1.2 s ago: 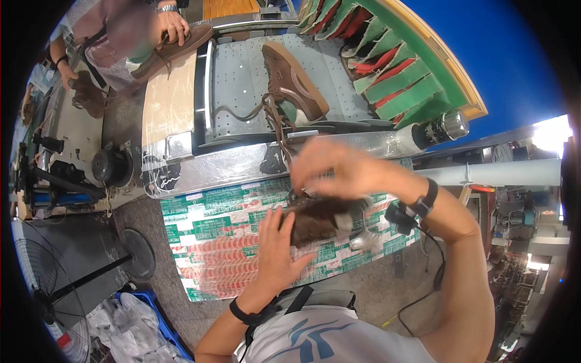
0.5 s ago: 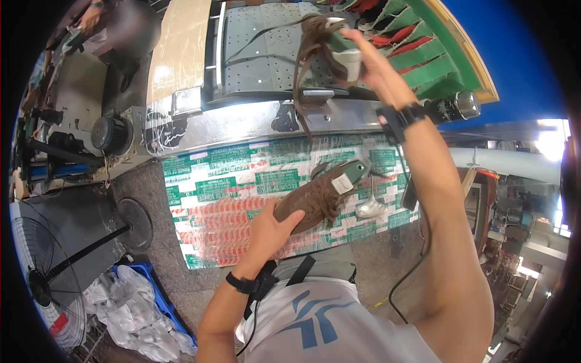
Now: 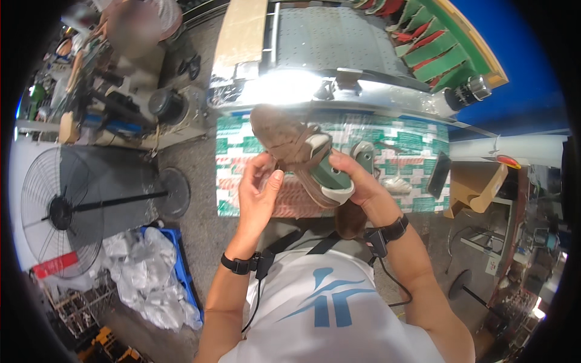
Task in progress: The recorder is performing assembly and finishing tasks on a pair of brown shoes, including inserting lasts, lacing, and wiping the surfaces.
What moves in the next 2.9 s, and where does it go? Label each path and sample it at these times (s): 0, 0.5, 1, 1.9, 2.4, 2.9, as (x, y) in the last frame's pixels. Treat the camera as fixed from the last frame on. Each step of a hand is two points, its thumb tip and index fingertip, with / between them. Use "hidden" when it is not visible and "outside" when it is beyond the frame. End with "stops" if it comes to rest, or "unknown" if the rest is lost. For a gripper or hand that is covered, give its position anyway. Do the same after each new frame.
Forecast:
brown shoe with green last: (300, 154) (282, 197) (239, 217) (261, 208) (281, 202) (266, 222)
left hand: (282, 179)/(267, 154) (284, 214)/(268, 180) (231, 240)/(236, 185) (278, 205)/(284, 187) (261, 213)/(270, 205) (272, 192)/(283, 199)
right hand: (330, 156)/(309, 144) (303, 191)/(294, 172) (255, 227)/(233, 194) (280, 212)/(265, 181) (299, 189)/(308, 147) (310, 145)/(306, 130)

